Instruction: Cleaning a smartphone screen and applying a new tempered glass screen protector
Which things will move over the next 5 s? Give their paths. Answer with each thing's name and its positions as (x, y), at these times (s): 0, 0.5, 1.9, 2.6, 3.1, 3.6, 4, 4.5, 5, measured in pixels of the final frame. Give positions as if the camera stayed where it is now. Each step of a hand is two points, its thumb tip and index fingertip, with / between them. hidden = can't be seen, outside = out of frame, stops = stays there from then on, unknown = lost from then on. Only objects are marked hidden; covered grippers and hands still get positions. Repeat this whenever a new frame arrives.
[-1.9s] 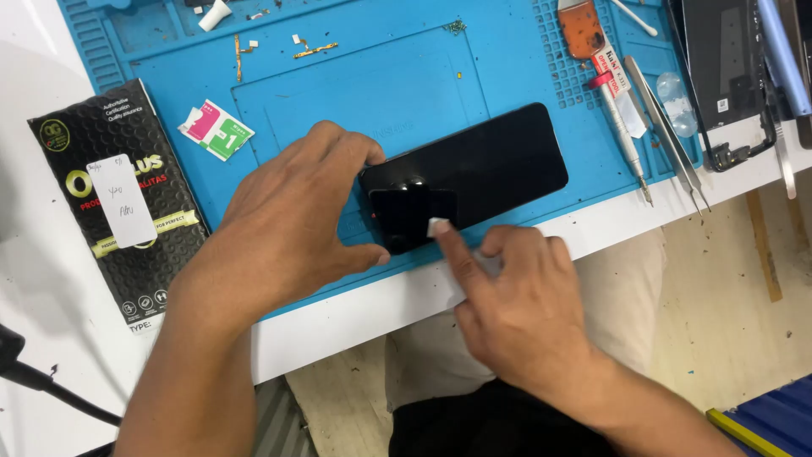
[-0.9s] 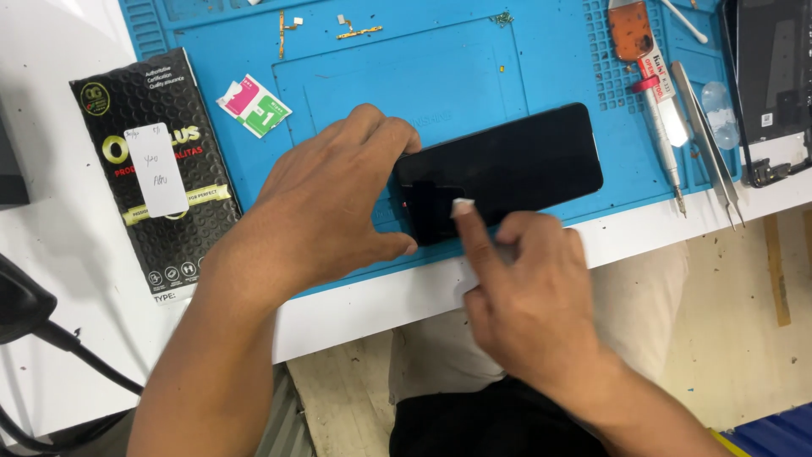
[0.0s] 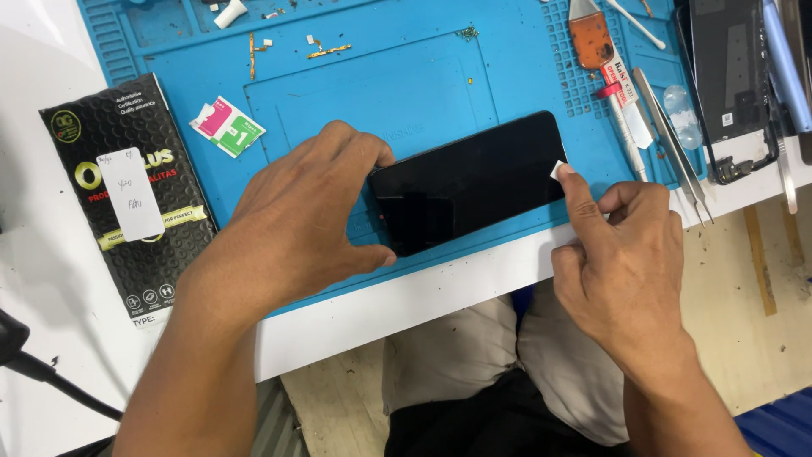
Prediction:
small folded white wet wipe: (558, 169) (541, 169) (564, 157) (398, 205) (442, 186) (550, 147) (555, 146) (394, 193) (487, 157)
right hand: (579, 243)/(562, 169) (560, 240)/(544, 167) (585, 231)/(567, 156) (440, 274)/(397, 199) (479, 253)/(447, 181) (579, 219)/(555, 144) (577, 213)/(560, 143) (427, 258)/(393, 187) (522, 227)/(495, 151)

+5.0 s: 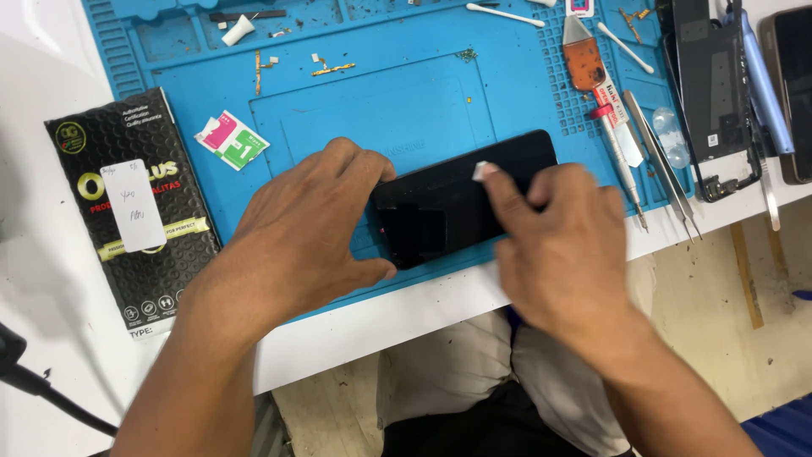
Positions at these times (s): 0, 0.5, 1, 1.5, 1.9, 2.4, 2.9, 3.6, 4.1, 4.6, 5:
small folded white wet wipe: (482, 170) (543, 154) (501, 161) (387, 192) (397, 182) (489, 150) (538, 132) (556, 164) (558, 195) (558, 199) (526, 210)
right hand: (516, 238)/(490, 165) (575, 219)/(549, 148) (531, 221)/(505, 156) (425, 256)/(385, 188) (427, 247)/(401, 176) (514, 213)/(497, 146) (562, 195)/(542, 131) (594, 230)/(559, 167) (597, 251)/(561, 195) (598, 255)/(561, 199) (567, 268)/(528, 209)

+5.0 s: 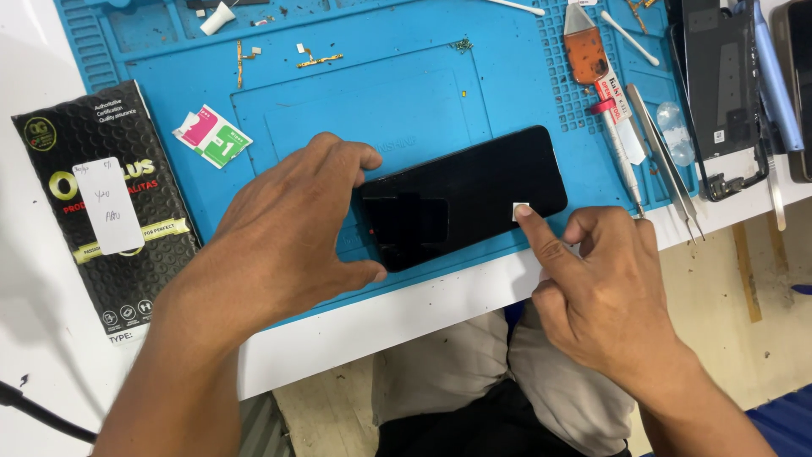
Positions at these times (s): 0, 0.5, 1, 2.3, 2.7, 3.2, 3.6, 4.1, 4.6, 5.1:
small folded white wet wipe: (520, 209) (559, 197) (489, 219) (557, 202) (560, 198) (400, 244) (425, 231) (557, 188) (518, 193) (384, 235)
right hand: (562, 270)/(522, 208) (596, 261)/(563, 198) (522, 284)/(487, 219) (589, 268)/(560, 202) (590, 263)/(562, 196) (444, 304)/(400, 240) (469, 293)/(427, 228) (594, 253)/(564, 186) (550, 262)/(521, 193) (434, 295)/(383, 231)

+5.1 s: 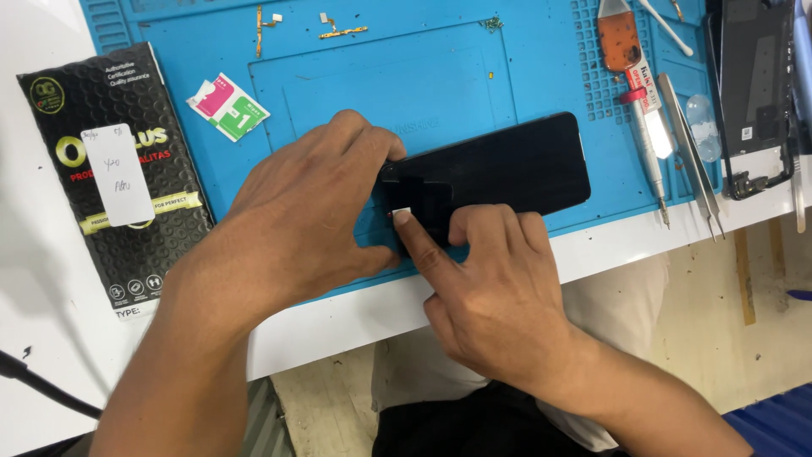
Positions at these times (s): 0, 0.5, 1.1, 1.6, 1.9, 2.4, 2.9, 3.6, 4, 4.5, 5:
small folded white wet wipe: (401, 215) (498, 182) (578, 164) (433, 195) (397, 204) (543, 154) (574, 150) (407, 186) (422, 182) (570, 139) (485, 152)
right hand: (449, 278)/(401, 210) (536, 250)/(504, 176) (610, 234)/(585, 161) (469, 264)/(434, 191) (440, 271)/(398, 201) (578, 226)/(551, 148) (611, 222)/(580, 148) (451, 257)/(408, 180) (465, 248)/(426, 175) (603, 210)/(577, 134) (520, 223)/(489, 147)

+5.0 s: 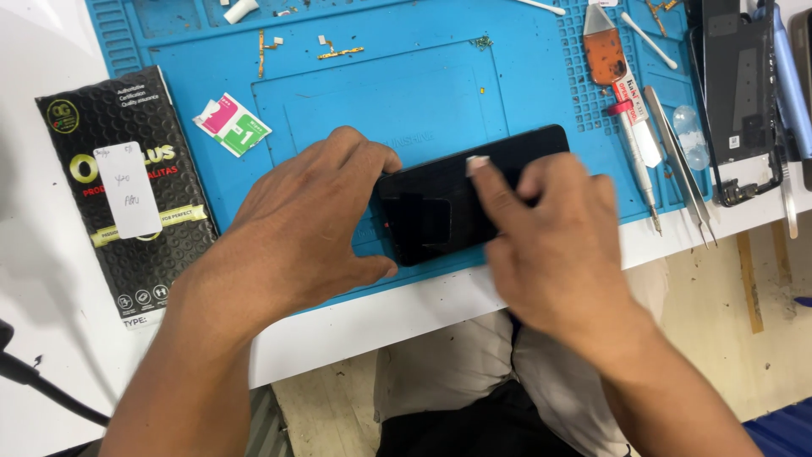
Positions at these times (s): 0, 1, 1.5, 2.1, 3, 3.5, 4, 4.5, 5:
small folded white wet wipe: (476, 164) (451, 158) (533, 135) (558, 137) (571, 203) (562, 224) (643, 244) (751, 192) (733, 144)
pink and green wipe sachets: (232, 124) (232, 124) (232, 124) (232, 124) (232, 124) (232, 124) (237, 117) (253, 125) (411, 197)
left hand: (379, 268)/(393, 176) (386, 273)/(386, 140) (386, 274)/(384, 142) (386, 275)/(385, 147) (389, 276)/(389, 149) (243, 126)/(216, 86) (250, 135)/(194, 107) (246, 117)/(220, 125) (424, 201)/(423, 202)
right hand: (511, 231)/(479, 159) (499, 221)/(458, 152) (573, 198)/(543, 131) (599, 202)/(565, 135) (582, 210)/(581, 196) (573, 230)/(577, 211) (650, 252)/(647, 241) (767, 202)/(754, 201) (756, 158)/(743, 139)

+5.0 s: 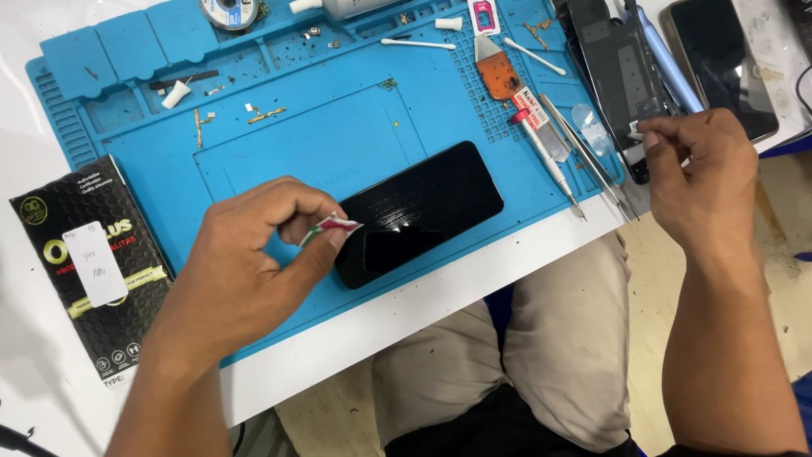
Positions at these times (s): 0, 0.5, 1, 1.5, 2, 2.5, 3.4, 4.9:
pink and green wipe sachets: (330, 230) (360, 251) (368, 261) (209, 162) (205, 156) (351, 250) hidden hidden
small white dry wipe: hidden hidden (390, 253) (430, 221) (435, 227) (480, 302) hidden (351, 262)
left hand: (341, 232)/(341, 232) (370, 255)/(379, 253) (383, 270)/(383, 275) (198, 159)/(212, 165) (187, 158)/(192, 142) (345, 245)/(347, 224) (377, 268)/(368, 256) (296, 227)/(287, 242)
right hand: (658, 138)/(644, 124) (585, 170)/(584, 150) (395, 262)/(395, 263) (442, 222)/(447, 231) (449, 227)/(450, 234) (496, 302)/(480, 298) (633, 212)/(615, 199) (370, 263)/(351, 261)

